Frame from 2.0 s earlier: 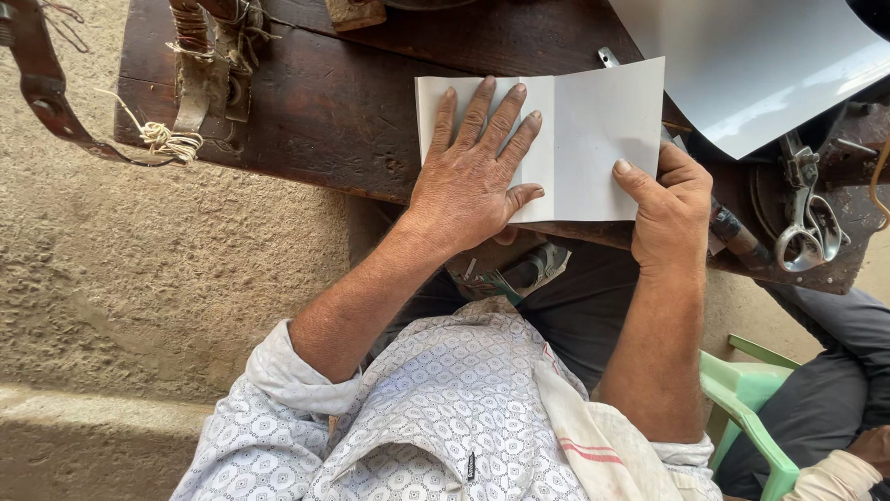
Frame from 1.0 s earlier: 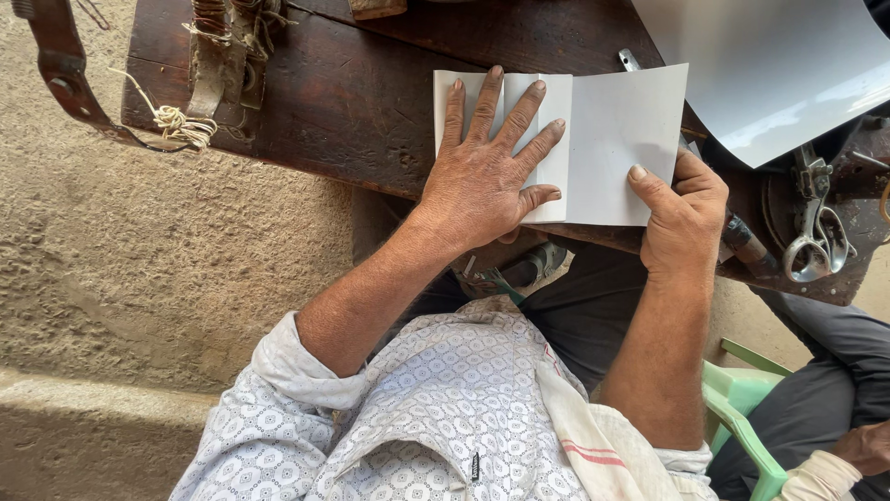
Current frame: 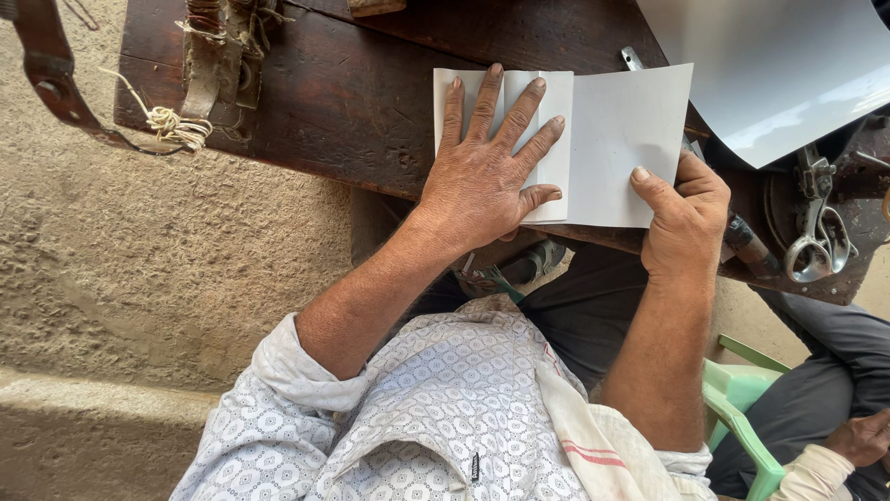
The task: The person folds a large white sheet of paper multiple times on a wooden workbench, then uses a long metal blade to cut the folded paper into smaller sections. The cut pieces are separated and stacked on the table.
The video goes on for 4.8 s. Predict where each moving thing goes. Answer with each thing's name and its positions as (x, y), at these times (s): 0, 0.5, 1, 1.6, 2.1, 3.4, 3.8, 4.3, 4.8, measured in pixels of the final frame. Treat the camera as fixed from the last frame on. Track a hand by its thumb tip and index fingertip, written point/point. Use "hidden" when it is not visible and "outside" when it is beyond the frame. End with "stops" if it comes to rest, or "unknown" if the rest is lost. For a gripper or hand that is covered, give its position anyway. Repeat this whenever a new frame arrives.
white paper sheet: (592, 147) (596, 150) (588, 168) (535, 151) (528, 143) (532, 147) (538, 135) stops
creased white paper template: (505, 146) (503, 146) (509, 155) (470, 129) (466, 125) (370, 121) (414, 131) (363, 95) (362, 99)
left hand: (560, 196)/(559, 129) (558, 197)/(559, 131) (561, 195)/(563, 130) (557, 187)/(549, 112) (553, 199)/(550, 124) (435, 169)/(393, 76) (425, 229)/(452, 117) (410, 243)/(416, 154) (492, 161)/(491, 91)
right hand: (636, 172)/(646, 149) (687, 140)/(627, 129) (607, 140)/(603, 119) (567, 135)/(569, 110) (565, 128)/(568, 88) (592, 141)/(599, 110) (587, 138)/(597, 110) (586, 139)/(600, 110) (582, 132)/(597, 111)

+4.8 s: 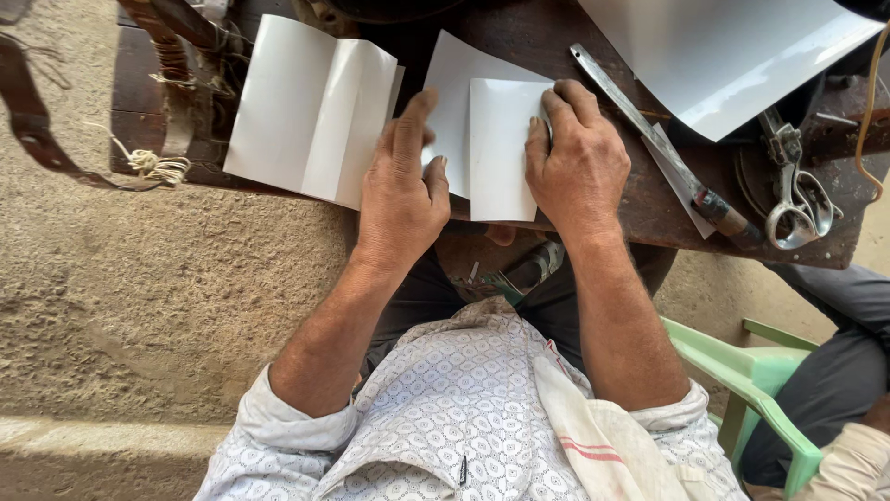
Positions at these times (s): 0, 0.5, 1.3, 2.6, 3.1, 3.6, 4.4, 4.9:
white paper sheet: (491, 136) (496, 146) (489, 150) (495, 147) (498, 149) (524, 155) (515, 175) (502, 218)
left hand: (449, 160)/(432, 92) (441, 190)/(439, 173) (450, 201)/(460, 104) (462, 210)/(484, 187) (455, 205)/(436, 137) (459, 189)/(420, 112) (445, 163)/(391, 97) (464, 144)/(404, 56)
right hand: (538, 122)/(552, 100) (534, 115)/(549, 93) (532, 122)/(548, 101) (536, 123)/(550, 97) (537, 122)/(551, 96) (611, 118)/(594, 98) (592, 227)/(627, 186) (584, 250)/(623, 195)

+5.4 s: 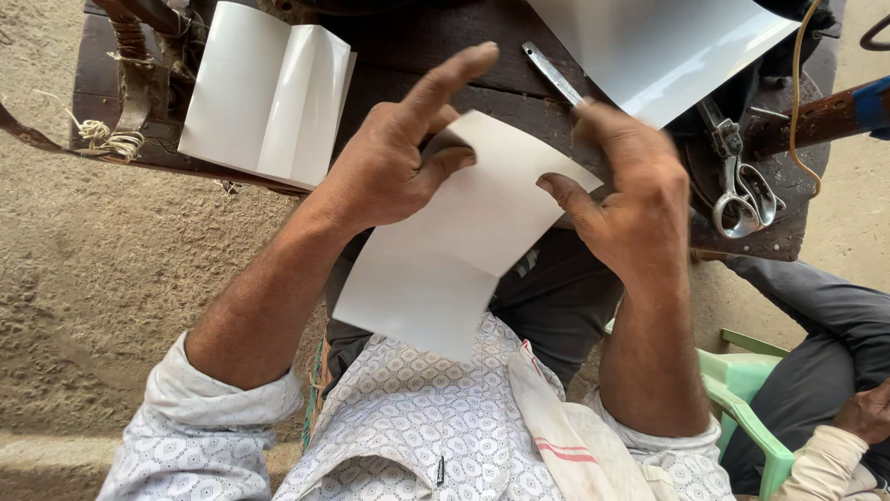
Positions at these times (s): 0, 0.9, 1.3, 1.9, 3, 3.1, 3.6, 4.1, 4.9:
white paper sheet: (466, 234) (518, 129) (521, 131) (517, 145) (535, 143) (543, 142) (544, 144) (536, 148) (531, 140)
creased white paper template: (267, 96) (267, 96) (285, 97) (320, 88) (441, 154) (452, 162) (462, 154) (451, 152) (451, 145)
left hand: (475, 159)/(478, 45) (419, 162)/(380, 103) (348, 154)/(259, 55) (248, 121)/(214, 36) (467, 177)/(485, 169) (474, 179)/(500, 161) (497, 177)/(491, 114) (494, 164)/(476, 102) (506, 154)/(486, 91)
right hand: (548, 174)/(582, 129) (597, 145)/(608, 133) (613, 155)/(622, 142) (598, 165)/(608, 150) (577, 172)/(588, 157) (575, 172)/(586, 158) (583, 173)/(592, 160) (585, 175)/(595, 162) (588, 166)/(598, 153)

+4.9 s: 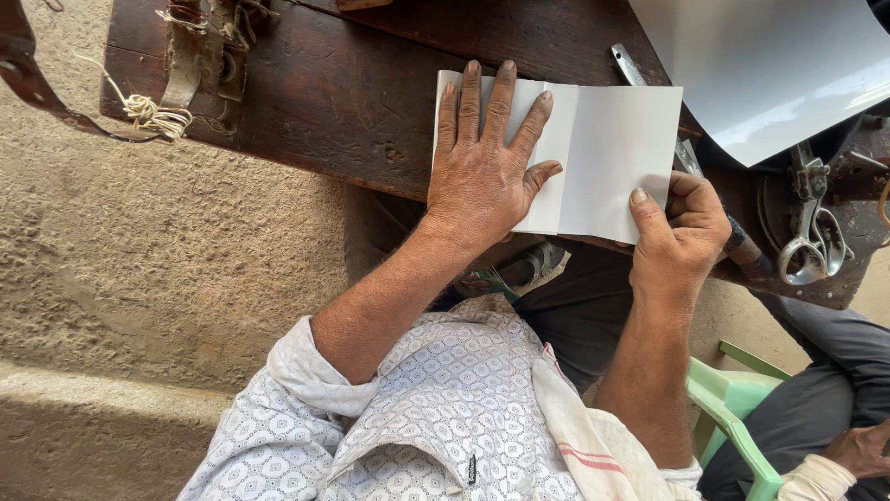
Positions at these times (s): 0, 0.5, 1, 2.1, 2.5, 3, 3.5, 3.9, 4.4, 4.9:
white paper sheet: (587, 159) (587, 160) (584, 163) (532, 162) (525, 162) (520, 160) (519, 164) (504, 159) (503, 156) (499, 152)
creased white paper template: (503, 153) (503, 152) (497, 155) (471, 135) (467, 134) (462, 133) (463, 136) (351, 110) (323, 103) (323, 103)
left hand: (559, 170)/(547, 102) (559, 170)/(546, 103) (552, 174)/(543, 113) (547, 178)/(541, 110) (537, 181)/(533, 107) (527, 175)/(533, 111) (525, 175)/(530, 106) (414, 105)/(389, 55) (457, 165)/(449, 136) (521, 176)/(514, 130)
right hand: (640, 193)/(653, 181) (638, 194)/(651, 181) (640, 195)/(643, 171) (568, 137)/(578, 107) (556, 136)/(567, 106) (556, 133)/(564, 116) (556, 137)/(564, 115) (552, 138)/(559, 118) (547, 137)/(558, 115) (546, 124)/(553, 102)

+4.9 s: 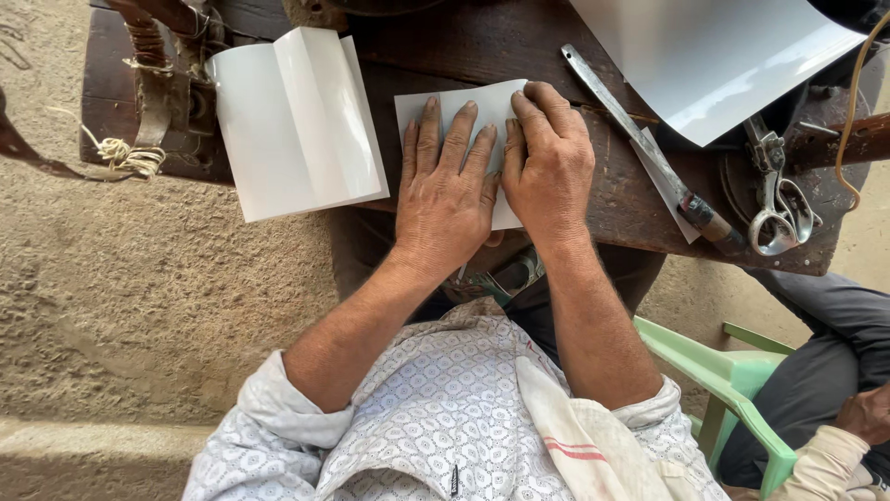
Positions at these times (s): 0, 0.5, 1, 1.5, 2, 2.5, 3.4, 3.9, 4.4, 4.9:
white paper sheet: (473, 153) (479, 139) (480, 137) (483, 136) (496, 146) (479, 155) (470, 156) (468, 153) (480, 123) (483, 124)
long metal blade with taped handle: (647, 149) (647, 149) (647, 149) (647, 149) (647, 149) (644, 153) (631, 238) (648, 197) (650, 196) (641, 222)
left hand: (497, 174)/(486, 130) (503, 162)/(500, 114) (502, 165)/(500, 115) (501, 152)/(500, 107) (513, 164)/(505, 119) (552, 213)/(538, 165) (515, 241)/(504, 214) (512, 238)/(501, 218) (536, 197)/(534, 119) (505, 150)/(544, 106)
right hand: (516, 121)/(520, 99) (524, 107)/(526, 75) (525, 105)/(527, 68) (528, 98)/(527, 74) (540, 195)/(546, 184) (609, 100)/(615, 88) (528, 200)/(539, 192) (561, 122)/(573, 128) (567, 130)/(565, 119) (533, 189)/(531, 176)

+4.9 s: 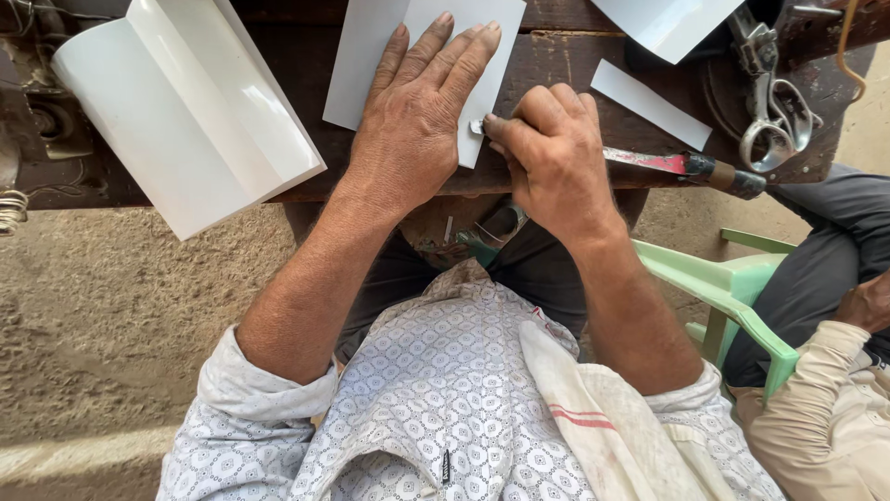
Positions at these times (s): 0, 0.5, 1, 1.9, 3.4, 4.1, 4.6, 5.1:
white paper sheet: (424, 70) (425, 68) (434, 80) (483, 99) outside outside hidden hidden
creased white paper template: (189, 109) (189, 109) (189, 109) (189, 109) (189, 109) (212, 94) (405, 107) (444, 79)
long metal blade with taped handle: (619, 156) (606, 188) (635, 101) (615, 43) (615, 43) (582, 31) (597, 60) (597, 60)
left hand: (456, 97)/(490, 36) (439, 95)/(490, 34) (498, 103)/outside (508, 155)/(467, 31) (481, 165)/(465, 106) (288, 195)/(229, 131) (455, 199)/(417, 143) (439, 155)/(442, 123)
right hand: (494, 139)/(488, 125) (483, 193)/(472, 179) outside (629, 132)/(648, 113) outside (597, 29)/(607, 8) (593, 161)/(603, 143) (513, 107)/(529, 62)

